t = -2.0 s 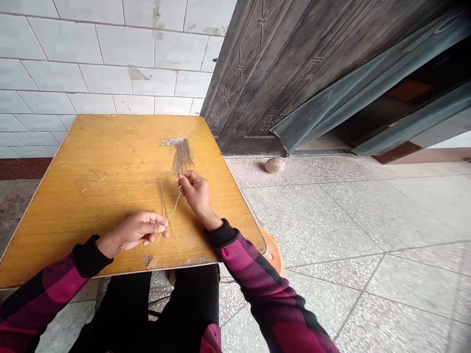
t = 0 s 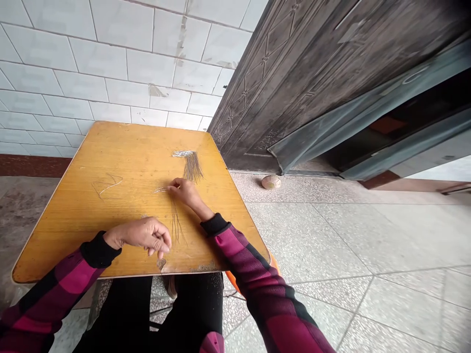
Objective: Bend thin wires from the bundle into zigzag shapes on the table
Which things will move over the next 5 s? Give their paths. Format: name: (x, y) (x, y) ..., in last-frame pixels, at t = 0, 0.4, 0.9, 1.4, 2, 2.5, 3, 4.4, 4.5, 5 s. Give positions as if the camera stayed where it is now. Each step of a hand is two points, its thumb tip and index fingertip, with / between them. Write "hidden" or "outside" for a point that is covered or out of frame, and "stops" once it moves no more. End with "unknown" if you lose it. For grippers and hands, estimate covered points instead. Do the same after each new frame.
thin metal wire: (110, 186) (110, 186) (110, 186) (110, 186) (110, 186) (116, 184) (172, 196) (166, 196) (163, 199) (165, 192)
left hand: (170, 251)/(168, 252) (157, 197)/(160, 194) (165, 184)/(165, 186) (163, 181)/(163, 179) (107, 186)/(108, 188) (113, 185)/(115, 189) (164, 215)/(160, 218) (154, 195)/(151, 195) (152, 193)/(148, 192) (164, 191)/(161, 189)
right hand: (169, 187)/(170, 189) (178, 204)/(183, 210) (177, 208)/(182, 214) (177, 205)/(176, 209) (181, 198)/(181, 201) (180, 200)/(180, 202) (183, 193)/(177, 195) (183, 199)/(183, 198) (192, 205)/(181, 202) (172, 207)/(171, 195)

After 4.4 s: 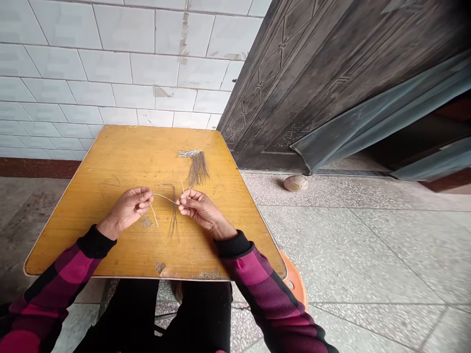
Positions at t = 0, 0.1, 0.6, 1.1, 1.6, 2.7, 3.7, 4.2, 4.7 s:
thin metal wire: (164, 197) (160, 201) (163, 193) (167, 200) (165, 195) (164, 189) (179, 230) stops
left hand: (151, 196)/(149, 196) (149, 194)/(146, 193) (161, 192)/(159, 190) (162, 200)/(162, 205) (156, 198)/(153, 202) (141, 191)/(135, 193) (162, 205)/(159, 213) (158, 207)/(161, 208) (153, 200)/(154, 202)
right hand: (182, 201)/(183, 199) (189, 207)/(180, 204) (170, 209)/(170, 197) (180, 202)/(170, 198) (190, 194)/(179, 191) (201, 188)/(194, 187) (165, 209)/(162, 205) (168, 204)/(163, 198) (169, 205)/(164, 201)

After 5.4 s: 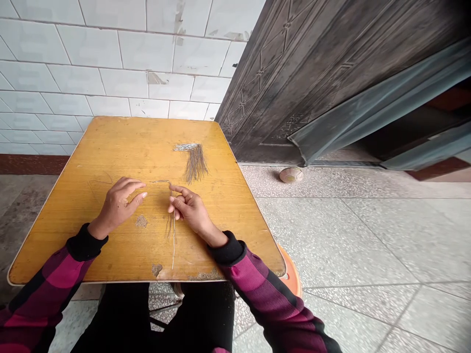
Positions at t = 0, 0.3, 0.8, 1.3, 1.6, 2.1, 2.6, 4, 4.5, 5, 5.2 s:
thin metal wire: (174, 226) (168, 231) (165, 222) (159, 229) (154, 228) (146, 221) (141, 210) hidden hidden hidden hidden
left hand: (144, 194)/(147, 187) (154, 201)/(158, 197) (149, 197)/(151, 202) (147, 196)/(148, 203) (145, 194)/(147, 200) (133, 184)/(138, 188) (135, 183)/(136, 188) (147, 190)/(146, 188) (153, 182)/(151, 183) (155, 181)/(154, 183) (147, 177)/(146, 178)
right hand: (169, 197)/(168, 189) (161, 206)/(158, 195) (158, 210)/(154, 197) (153, 215)/(150, 198) (149, 222)/(149, 197) (144, 240)/(143, 212) (168, 208)/(164, 194) (161, 224)/(155, 219) unknown

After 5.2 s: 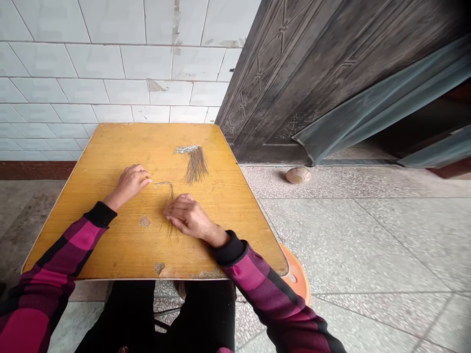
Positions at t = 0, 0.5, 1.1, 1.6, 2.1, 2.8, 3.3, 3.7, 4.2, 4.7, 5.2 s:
thin metal wire: (106, 184) (106, 184) (106, 182) (130, 186) (159, 220) (157, 229) (152, 211) (152, 204) (152, 207) (158, 204) (158, 195)
left hand: (149, 179)/(148, 180) (94, 175)/(96, 177) (104, 184)/(109, 188) (127, 190)/(131, 192) (153, 212)/(155, 216) (154, 206)/(154, 217) (153, 203)/(150, 211) (148, 203)/(145, 214) (148, 200)/(144, 213) (148, 206)/(141, 219) (138, 196)/(133, 211)
right hand: (168, 216)/(164, 217) (180, 195)/(176, 195) (179, 196)/(176, 196) (174, 197)/(170, 195) (162, 212)/(159, 212) (162, 212)/(164, 217) (177, 194)/(176, 195) (157, 214)/(150, 202) (162, 212)/(156, 211) (178, 200)/(166, 201) (186, 194)/(178, 193)

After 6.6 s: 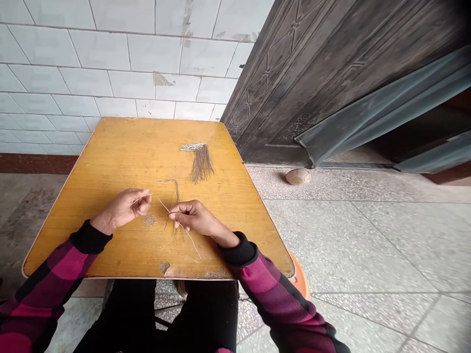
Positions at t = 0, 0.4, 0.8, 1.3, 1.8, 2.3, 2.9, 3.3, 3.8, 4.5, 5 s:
thin metal wire: (182, 227) (177, 223) (180, 232) (178, 244) (180, 240) (190, 206) (192, 204) (193, 204) (202, 202) (175, 206) (174, 207)
left hand: (149, 191)/(146, 202) (148, 194)/(144, 203) (149, 198)/(146, 207) (160, 205)/(163, 207) (161, 202)/(163, 204) (180, 226)/(181, 230) (187, 231)/(179, 240) (189, 239)/(182, 249) (196, 296)/(184, 299) (148, 190)/(148, 193) (149, 193)/(152, 191)
right hand: (168, 216)/(172, 223) (166, 216)/(169, 221) (165, 216)/(167, 220) (168, 205)/(170, 210) (170, 201)/(171, 206) (195, 179)/(195, 184) (198, 178)/(199, 184) (199, 178)/(201, 184) (205, 176)/(206, 180) (170, 181)/(172, 185) (182, 187)/(184, 192)

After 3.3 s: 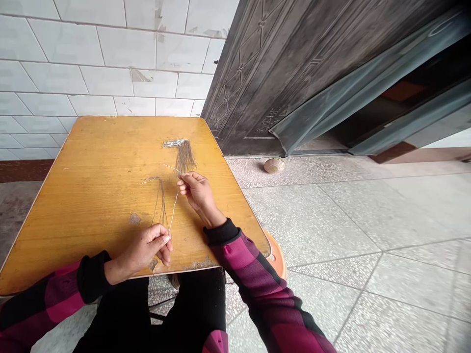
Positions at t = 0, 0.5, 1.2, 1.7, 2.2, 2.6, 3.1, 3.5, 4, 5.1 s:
thin metal wire: (176, 200) (185, 197) (161, 204) (159, 205) (159, 205) hidden hidden hidden hidden hidden
small bunch of bent wires: (163, 200) (163, 200) (163, 200) (163, 200) (162, 198) (158, 197) (167, 168) (180, 159) (179, 160) hidden
left hand: (174, 234)/(169, 245) (182, 288)/(172, 293) (132, 190)/(132, 193) (134, 193)/(137, 190) (157, 177)/(158, 179) (153, 173)/(155, 176) (167, 149)/(167, 152) (178, 143)/(178, 143) (184, 143)/(191, 145) (180, 147)/(180, 147)
right hand: (181, 174)/(183, 179) (187, 172)/(188, 176) (155, 179)/(156, 183) (167, 184)/(169, 189) (167, 195)/(167, 198) (169, 195)/(167, 198) (170, 200)/(167, 197) (171, 202)/(171, 201) (173, 203)/(173, 204) (180, 155)/(182, 148)

